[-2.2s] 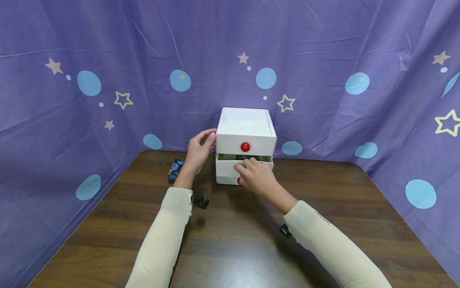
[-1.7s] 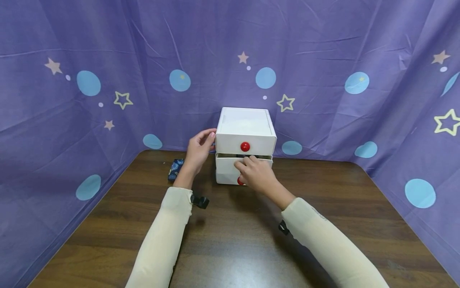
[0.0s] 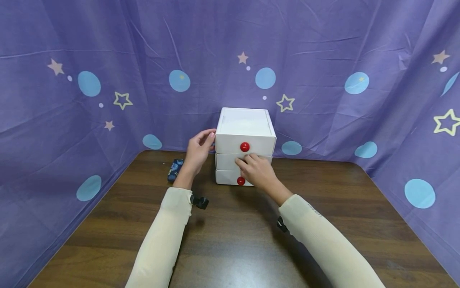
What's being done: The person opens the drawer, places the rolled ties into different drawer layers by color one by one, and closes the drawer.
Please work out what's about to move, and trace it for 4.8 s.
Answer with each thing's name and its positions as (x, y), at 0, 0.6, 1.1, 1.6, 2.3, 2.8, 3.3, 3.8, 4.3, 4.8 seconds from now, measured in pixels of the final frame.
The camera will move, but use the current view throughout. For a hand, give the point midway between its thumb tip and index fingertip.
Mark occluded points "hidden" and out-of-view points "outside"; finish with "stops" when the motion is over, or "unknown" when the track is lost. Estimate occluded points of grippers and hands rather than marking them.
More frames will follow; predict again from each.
left hand: (210, 132) (210, 132) (209, 132) (210, 132) (210, 134) (208, 152) (223, 177) (236, 183) (238, 184) (240, 183)
right hand: (233, 164) (237, 165) (250, 146) (271, 137) stops

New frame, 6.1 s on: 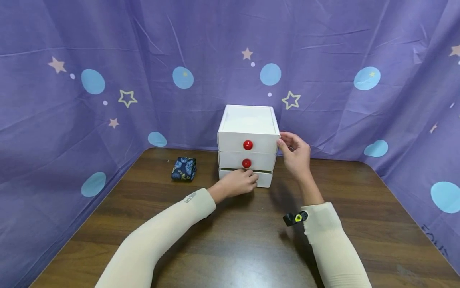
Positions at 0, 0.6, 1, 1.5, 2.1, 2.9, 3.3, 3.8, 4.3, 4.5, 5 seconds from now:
white drawer with red knob: (245, 179) (245, 182) (245, 185) (245, 187) (245, 189) (245, 192) (245, 193) (246, 195) (246, 199) (246, 201) (246, 205)
left hand: (246, 182) (246, 186) (246, 188) (245, 192) (246, 193) (246, 196) (246, 196) (246, 198) (246, 204) (246, 206) (247, 210)

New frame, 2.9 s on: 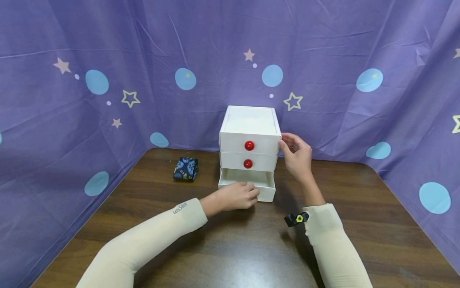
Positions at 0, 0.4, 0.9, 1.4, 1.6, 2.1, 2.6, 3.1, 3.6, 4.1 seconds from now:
white drawer with red knob: (247, 193) (247, 193) (247, 196) (247, 200) (247, 202) (247, 206) (247, 210) (247, 214) stops
left hand: (247, 197) (247, 197) (247, 199) (247, 205) (247, 206) (248, 211) (248, 214) (248, 219) (246, 221) (244, 221)

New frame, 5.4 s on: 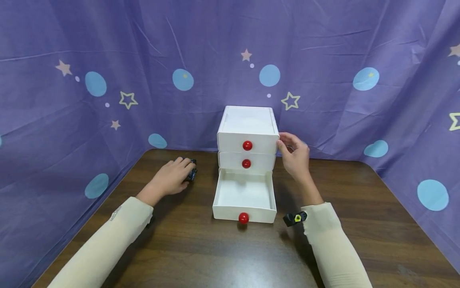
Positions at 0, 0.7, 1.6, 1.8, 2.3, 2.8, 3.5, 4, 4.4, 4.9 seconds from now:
rolled blue patterned tie: (188, 170) (189, 169) (188, 163) (188, 160) (189, 157) (193, 159) (208, 165) (221, 168) (234, 172) (246, 180)
left hand: (187, 175) (183, 173) (183, 165) (182, 162) (183, 158) (185, 163) (202, 172) (215, 175) (229, 178) (239, 185)

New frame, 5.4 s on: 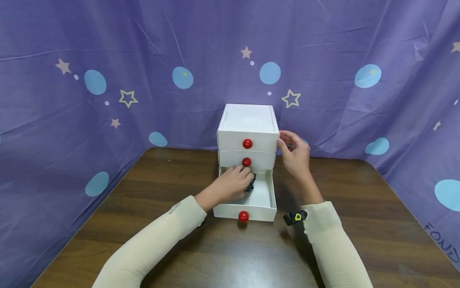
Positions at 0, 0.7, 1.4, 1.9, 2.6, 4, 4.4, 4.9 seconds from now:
left hand: (242, 184) (244, 185) (247, 189) (247, 188) (249, 186) (250, 221) (245, 225) (243, 226)

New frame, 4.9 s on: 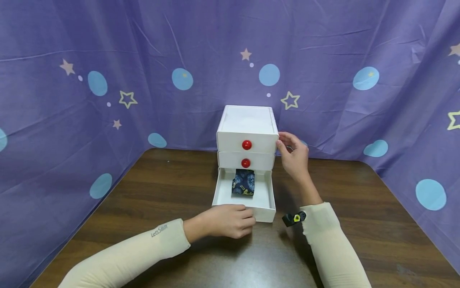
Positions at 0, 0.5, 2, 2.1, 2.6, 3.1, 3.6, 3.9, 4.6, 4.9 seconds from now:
white drawer with red knob: (244, 214) (243, 214) (244, 206) (244, 205) (245, 202) (245, 199) stops
left hand: (243, 227) (244, 223) (246, 212) (246, 211) (245, 208) (245, 205) (245, 205) (245, 205) (245, 205) (244, 201)

